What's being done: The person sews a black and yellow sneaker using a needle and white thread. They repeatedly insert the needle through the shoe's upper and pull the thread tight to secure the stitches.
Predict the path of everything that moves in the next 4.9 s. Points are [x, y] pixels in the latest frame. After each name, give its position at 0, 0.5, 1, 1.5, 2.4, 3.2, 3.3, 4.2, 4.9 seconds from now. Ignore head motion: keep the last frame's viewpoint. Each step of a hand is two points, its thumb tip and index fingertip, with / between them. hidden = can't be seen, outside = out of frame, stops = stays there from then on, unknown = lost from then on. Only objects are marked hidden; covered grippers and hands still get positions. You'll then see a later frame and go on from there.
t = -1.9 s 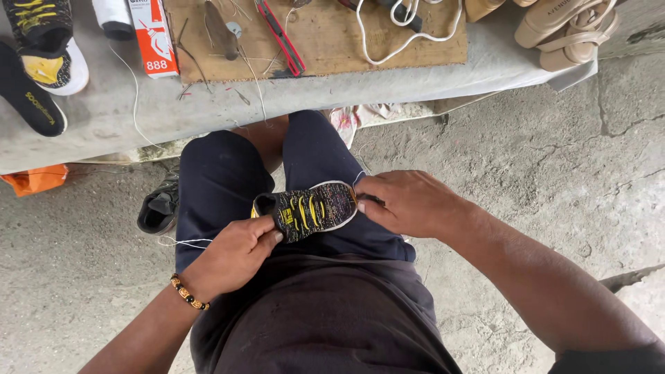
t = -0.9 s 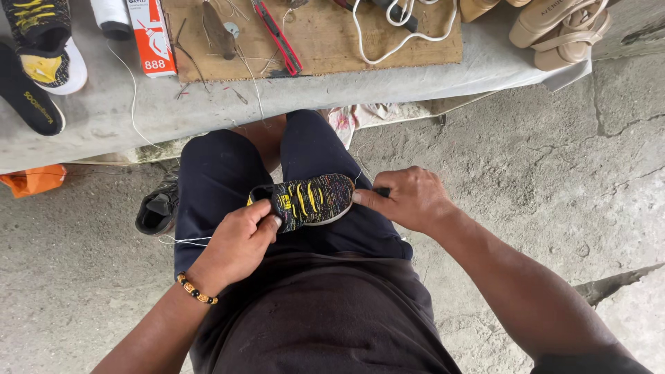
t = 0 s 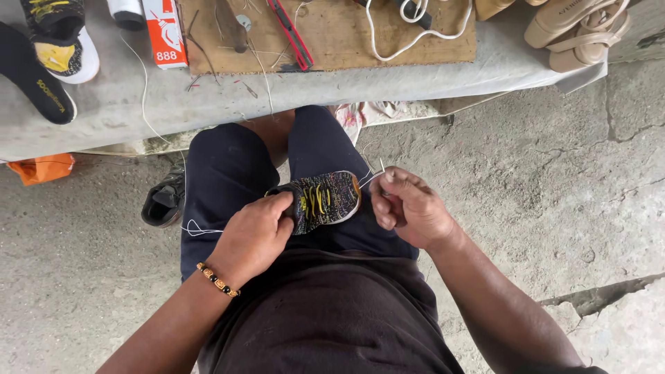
sewing awl with red and black handle: [390, 190] [380, 191] [389, 192] [400, 190] [390, 191] [375, 196] [377, 195] [405, 201] [383, 206]
white sewing thread: [199, 230] [198, 230] [219, 198] [255, 195] [200, 196] [193, 202] [253, 207] [217, 179] [206, 182]
left hand: [287, 220]/[293, 211] [279, 223]/[286, 214] [179, 211]/[175, 201] [258, 217]/[256, 184] [283, 227]/[275, 220] [266, 217]/[242, 230] [236, 214]/[221, 233] [330, 213]/[314, 198] [342, 206]/[324, 185]
right hand: [383, 177]/[379, 190] [350, 197]/[373, 190] [374, 195]/[374, 185] [386, 187]/[379, 178] [374, 193]/[363, 164] [347, 192]/[373, 197] [353, 191]/[377, 199] [382, 202]/[378, 192] [372, 214]/[359, 195]

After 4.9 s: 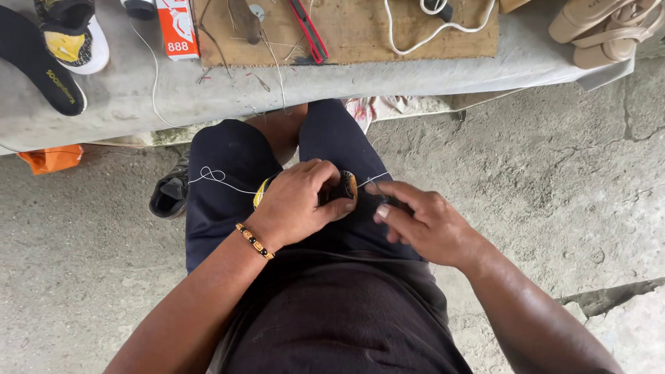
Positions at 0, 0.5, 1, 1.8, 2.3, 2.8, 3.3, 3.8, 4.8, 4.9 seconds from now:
sewing awl with red and black handle: [396, 206] [396, 211] [393, 212] [371, 203] [378, 199] [387, 197] [378, 193] [385, 192] stops
white sewing thread: [216, 178] [217, 184] [217, 184] [217, 184] [217, 184] [217, 184] [217, 184] [217, 184] [199, 248] [199, 246]
left hand: [353, 205]/[335, 183] [353, 206]/[338, 190] [352, 208]/[337, 194] [352, 204]/[341, 198] [357, 204]/[344, 193] [360, 206]/[354, 193] [356, 198]/[351, 191] [348, 202]/[336, 173] [281, 210]/[292, 201] [289, 208]/[301, 199]
right hand: [385, 214]/[371, 194] [380, 208]/[365, 191] [383, 209]/[368, 195] [371, 207]/[373, 207] [371, 203]/[369, 196] [389, 204]/[382, 193] [370, 204]/[376, 203] [374, 201]/[378, 193] [384, 203]/[376, 186] [384, 202]/[377, 185]

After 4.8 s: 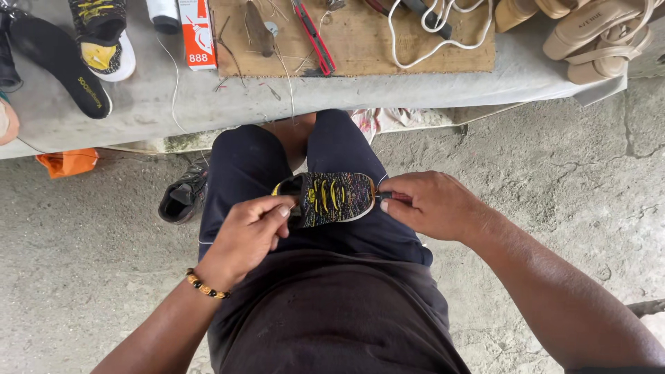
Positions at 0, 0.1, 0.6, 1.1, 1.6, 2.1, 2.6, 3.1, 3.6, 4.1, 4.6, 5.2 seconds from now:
sewing awl with red and black handle: [389, 195] [390, 196] [395, 199] [394, 201] [390, 200] [387, 201] [386, 207] [382, 202] [375, 209] [374, 209] [372, 207] [382, 191]
white sewing thread: [208, 243] [208, 242] [384, 174] [262, 212] [282, 221] [210, 227] [205, 222] [206, 223] [209, 225] [210, 225] [211, 225] [217, 220]
left hand: [287, 209]/[298, 202] [294, 208]/[306, 200] [299, 188]/[310, 213] [237, 224]/[242, 220] [253, 243]/[247, 261] [312, 209]/[319, 221] [313, 231]/[313, 233] [321, 233]/[312, 234] [326, 248]/[301, 249] [328, 243]/[303, 243] [327, 242]/[309, 243] [301, 235]/[301, 238]
right hand: [386, 205]/[378, 189] [386, 204]/[379, 189] [383, 204]/[379, 192] [383, 204]/[379, 192] [382, 207]/[377, 195] [378, 204]/[373, 193] [382, 210]/[382, 205] [375, 207]/[394, 210] [368, 214]/[389, 214] [367, 213]/[388, 213] [365, 209]/[386, 208] [375, 193]/[389, 193]

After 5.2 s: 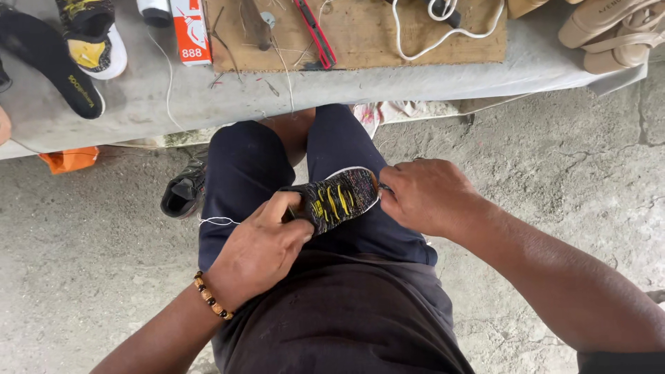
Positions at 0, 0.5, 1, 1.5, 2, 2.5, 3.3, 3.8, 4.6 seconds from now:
sewing awl with red and black handle: [387, 188] [400, 190] [408, 205] [405, 211] [404, 223] [418, 220] [427, 209] [412, 202] [421, 200]
white sewing thread: [218, 220] [217, 216] [209, 210] [213, 206] [215, 200] [217, 196] [228, 201] [272, 206] [281, 201]
left hand: [304, 234]/[304, 238] [302, 222]/[300, 224] [288, 214]/[273, 218] [295, 219]/[277, 220] [292, 217]/[279, 215] [294, 224]/[281, 214] [305, 227]/[301, 225] [236, 210]/[225, 230] [283, 223]/[280, 186]
right hand: [380, 190]/[394, 190] [378, 192]/[408, 187] [380, 210]/[411, 210] [384, 214]/[404, 213] [403, 226]/[382, 218] [429, 223]/[404, 215] [400, 211]/[406, 199] [377, 205]/[402, 173] [409, 200]/[401, 190]

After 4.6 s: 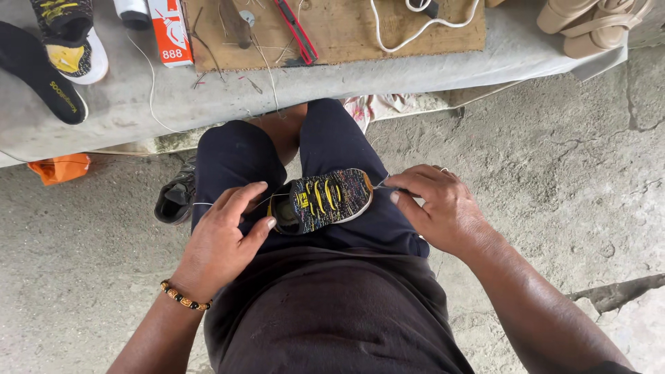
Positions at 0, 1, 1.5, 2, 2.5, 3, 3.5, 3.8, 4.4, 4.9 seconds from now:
sewing awl with red and black handle: [405, 191] [500, 201] [439, 201] [391, 190] [385, 190] [383, 192] [377, 191] [386, 183] [429, 183] [440, 282]
white sewing thread: [266, 198] [270, 213] [223, 196] [256, 204] [222, 203] [263, 200] [263, 206] [261, 197] [212, 190] [224, 187]
left hand: [270, 221]/[265, 184] [257, 228]/[248, 235] [294, 224]/[284, 208] [223, 214]/[216, 232] [174, 224]/[157, 225] [268, 205]/[258, 193] [244, 205]/[224, 232] [256, 200]/[246, 204] [306, 196]/[300, 176] [357, 208]/[352, 154]
right hand: [394, 191]/[386, 182] [508, 179]/[512, 127] [442, 174]/[422, 188] [360, 189]/[390, 198] [358, 192]/[378, 193] [355, 187]/[375, 192] [353, 186]/[376, 197] [360, 184]/[369, 179] [401, 176]/[414, 164] [425, 243]/[395, 265]

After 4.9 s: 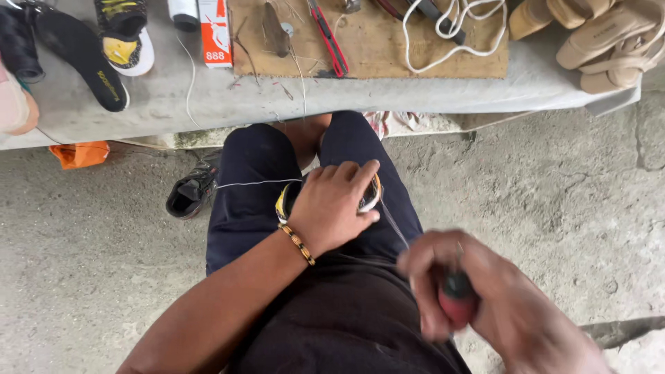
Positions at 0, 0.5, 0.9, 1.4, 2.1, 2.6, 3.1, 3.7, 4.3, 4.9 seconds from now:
black and yellow knit sneaker: [330, 197] [338, 188] [335, 187] [340, 195] [338, 206] [345, 207] [352, 208] [351, 209] [334, 211] [337, 212]
sewing awl with red and black handle: [456, 293] [427, 256] [405, 229] [413, 209] [411, 214] [412, 219] [418, 221] [417, 219] [407, 217] [411, 216]
left hand: [374, 216]/[375, 163] [377, 201]/[370, 152] [379, 204]/[364, 156] [371, 202]/[365, 172] [365, 199]/[363, 179] [370, 209]/[368, 192] [376, 209]/[369, 191] [375, 208]/[370, 192] [373, 212]/[372, 202] [374, 215]/[375, 204]
right hand: [444, 253]/[412, 273] [373, 247]/[364, 247] [385, 239]/[378, 222] [397, 207]/[384, 187] [398, 208]/[377, 188] [402, 218]/[381, 200] [409, 220]/[391, 200] [404, 213]/[386, 198] [397, 213]/[385, 208] [403, 217]/[389, 208]

